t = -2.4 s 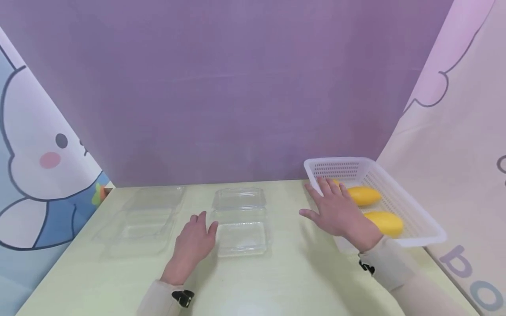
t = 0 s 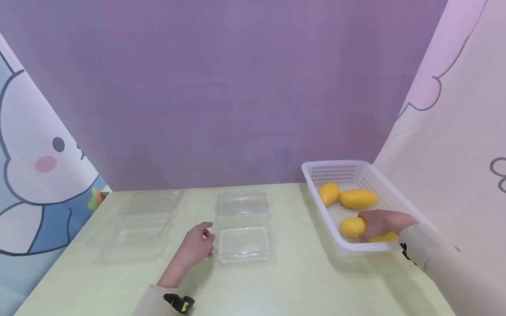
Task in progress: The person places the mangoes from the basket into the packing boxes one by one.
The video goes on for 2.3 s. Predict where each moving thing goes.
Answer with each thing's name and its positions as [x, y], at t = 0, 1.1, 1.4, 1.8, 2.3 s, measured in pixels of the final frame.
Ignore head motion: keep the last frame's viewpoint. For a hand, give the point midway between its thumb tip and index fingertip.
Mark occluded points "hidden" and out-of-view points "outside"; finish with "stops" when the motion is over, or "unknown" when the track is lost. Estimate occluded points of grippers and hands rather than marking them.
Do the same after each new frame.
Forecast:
large yellow mango: [368, 229] [363, 215] [361, 207] [357, 201] [348, 200]
right hand: [357, 231] [350, 210] [347, 204] [345, 199] [335, 198]

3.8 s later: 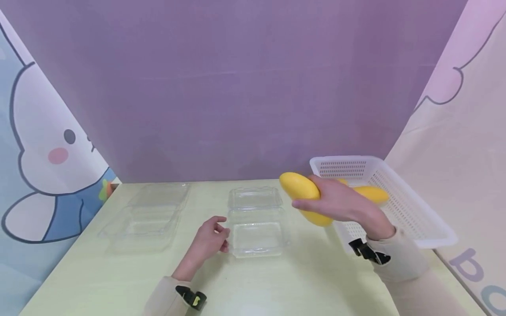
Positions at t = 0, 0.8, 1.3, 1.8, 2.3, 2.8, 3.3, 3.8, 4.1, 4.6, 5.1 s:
large yellow mango: [307, 198] [279, 209] [266, 221] [261, 228] [261, 232] stops
right hand: [299, 201] [271, 209] [257, 223] [252, 230] [249, 233] [247, 231] [251, 220] [261, 203] [269, 197] [275, 206] [276, 210]

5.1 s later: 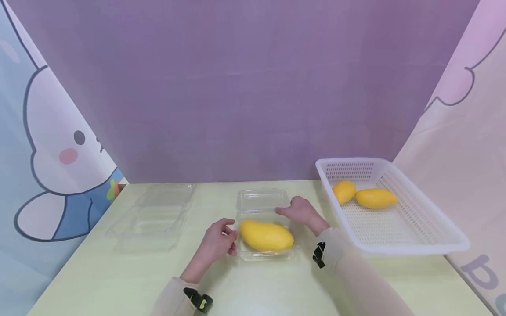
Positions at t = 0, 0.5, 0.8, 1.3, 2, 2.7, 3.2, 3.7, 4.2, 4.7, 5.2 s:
right hand: [281, 211] [282, 211] [282, 207] [284, 199] [287, 187] [289, 179] [293, 177] [296, 191] [297, 209] [297, 222] [294, 232]

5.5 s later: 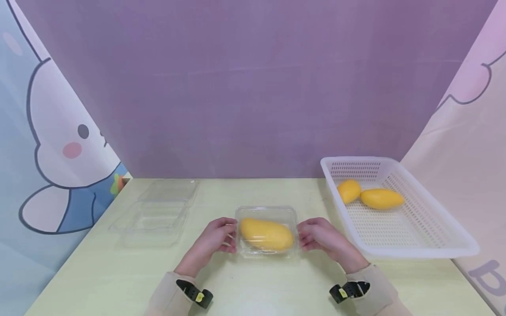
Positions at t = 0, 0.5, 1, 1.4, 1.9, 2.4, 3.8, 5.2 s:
large yellow mango: [266, 234] [266, 234] [266, 234] [266, 234] [268, 232] [270, 228] [268, 225] [279, 215]
clear plastic clamshell box: [266, 232] [267, 232] [267, 233] [267, 233] [268, 230] [270, 226] [269, 224] [279, 215]
left hand: [236, 226] [235, 227] [235, 229] [235, 229] [235, 230] [239, 231] [240, 231] [221, 217]
right hand: [295, 232] [295, 231] [297, 238] [298, 242] [297, 242] [298, 238] [274, 221] [270, 221]

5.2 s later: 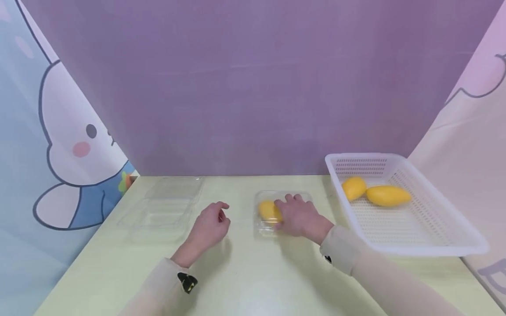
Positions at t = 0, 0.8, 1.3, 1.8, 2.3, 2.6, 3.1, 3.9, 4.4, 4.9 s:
large yellow mango: [282, 212] [288, 205] [289, 204] [290, 204] stops
clear plastic clamshell box: [283, 212] [288, 205] [290, 204] [291, 203] stops
clear plastic clamshell box: [166, 208] [166, 208] [166, 208] [166, 208] [166, 208] [167, 209] [170, 209] [182, 211] [198, 213] [209, 215]
left hand: [225, 215] [186, 201] [164, 194] [144, 195] [128, 204] [132, 205] [134, 209] [148, 212] [166, 215] [176, 219]
right hand: [273, 218] [280, 208] [281, 207] [283, 205] [284, 203] [286, 202] [286, 205] [299, 196] [319, 187] [339, 177]

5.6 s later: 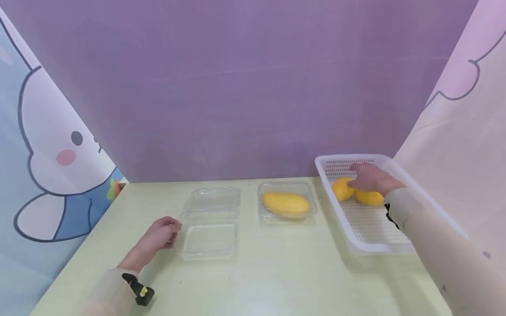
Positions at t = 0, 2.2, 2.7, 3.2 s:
medium yellow mango: [373, 195] [375, 202] [368, 192] [360, 189]
clear plastic clamshell box: [211, 223] [220, 225] stops
left hand: [178, 227] [187, 228] stops
right hand: [347, 178] [360, 198] [354, 189] [348, 183]

